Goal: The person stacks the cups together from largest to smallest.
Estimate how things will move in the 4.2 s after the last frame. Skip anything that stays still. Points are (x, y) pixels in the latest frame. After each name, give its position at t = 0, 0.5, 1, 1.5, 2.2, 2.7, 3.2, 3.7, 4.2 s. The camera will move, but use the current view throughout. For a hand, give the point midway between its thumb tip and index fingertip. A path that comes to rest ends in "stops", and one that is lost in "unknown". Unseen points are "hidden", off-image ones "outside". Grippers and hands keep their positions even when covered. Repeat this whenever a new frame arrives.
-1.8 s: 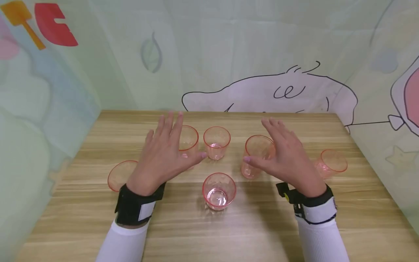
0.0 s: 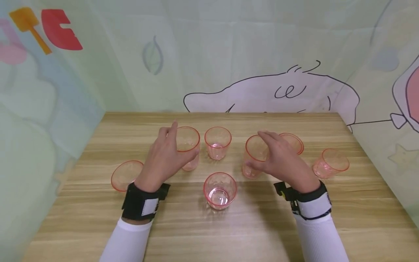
clear pink plastic cup: (189, 148) (188, 148) (188, 148) (188, 148) (189, 149) (190, 150) (189, 151) (193, 154) (193, 155)
clear pink plastic cup: (257, 155) (256, 156) (256, 156) (256, 152) (257, 145) (259, 142) (256, 141) (253, 136) (250, 132)
left hand: (180, 136) (181, 138) (182, 140) (183, 140) (186, 141) (185, 142) (184, 144) (188, 147) (188, 148)
right hand: (245, 148) (244, 148) (245, 148) (246, 145) (246, 139) (248, 135) (245, 135) (244, 130) (243, 127)

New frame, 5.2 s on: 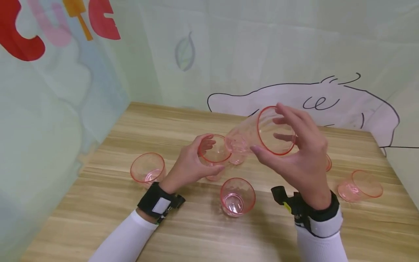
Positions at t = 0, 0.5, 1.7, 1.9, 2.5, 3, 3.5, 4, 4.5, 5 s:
clear pink plastic cup: (263, 133) (257, 134) (234, 137) (229, 139) (224, 141) (222, 147) stops
left hand: (211, 151) (211, 153) (212, 153) (212, 153) (213, 155) (217, 158) stops
right hand: (256, 128) (248, 129) (228, 136) (224, 138) (215, 142) (210, 144) (211, 144) (211, 145) (215, 147) (218, 147)

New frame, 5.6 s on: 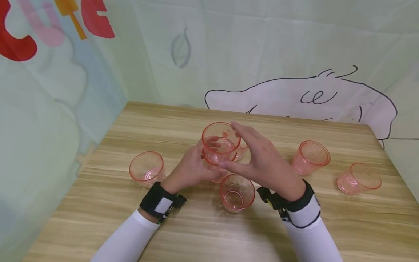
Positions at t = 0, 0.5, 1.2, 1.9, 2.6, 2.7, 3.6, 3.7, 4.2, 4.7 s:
right hand: (218, 144) (220, 144) (224, 148) (226, 151) (224, 157) (224, 159) (226, 165) (226, 166) (226, 169) (225, 177)

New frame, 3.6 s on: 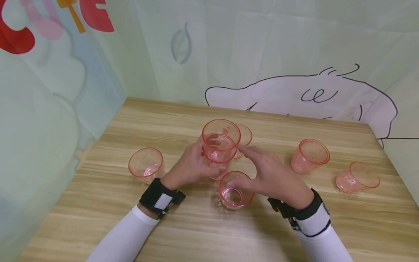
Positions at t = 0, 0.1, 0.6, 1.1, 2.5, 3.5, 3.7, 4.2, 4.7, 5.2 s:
clear pink plastic cup: (236, 191) (236, 191) (236, 191) (236, 191) (236, 191) (250, 179) (253, 175) (257, 162) (264, 150) (266, 144)
right hand: (225, 163) (225, 163) (226, 167) (225, 174) (223, 188) (238, 173) (240, 171) (247, 159) (255, 147) (258, 144)

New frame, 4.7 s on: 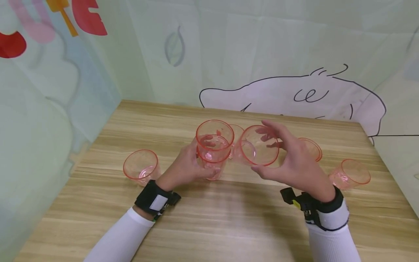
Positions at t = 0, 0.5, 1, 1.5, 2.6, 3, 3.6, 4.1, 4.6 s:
clear pink plastic cup: (256, 147) (258, 141) (261, 137) (264, 133) (268, 127) (262, 128) (254, 128) (247, 129) (234, 131)
right hand: (248, 145) (251, 142) (255, 137) (259, 134) (268, 126) (261, 127) (254, 129) (249, 129) (234, 135)

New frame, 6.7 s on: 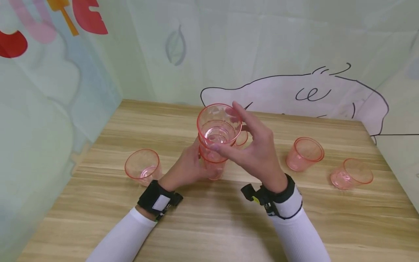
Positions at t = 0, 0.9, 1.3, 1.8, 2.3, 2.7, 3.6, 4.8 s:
right hand: (215, 126) (214, 126) (214, 126) (213, 126) (226, 117) (233, 116) (235, 115) (230, 125)

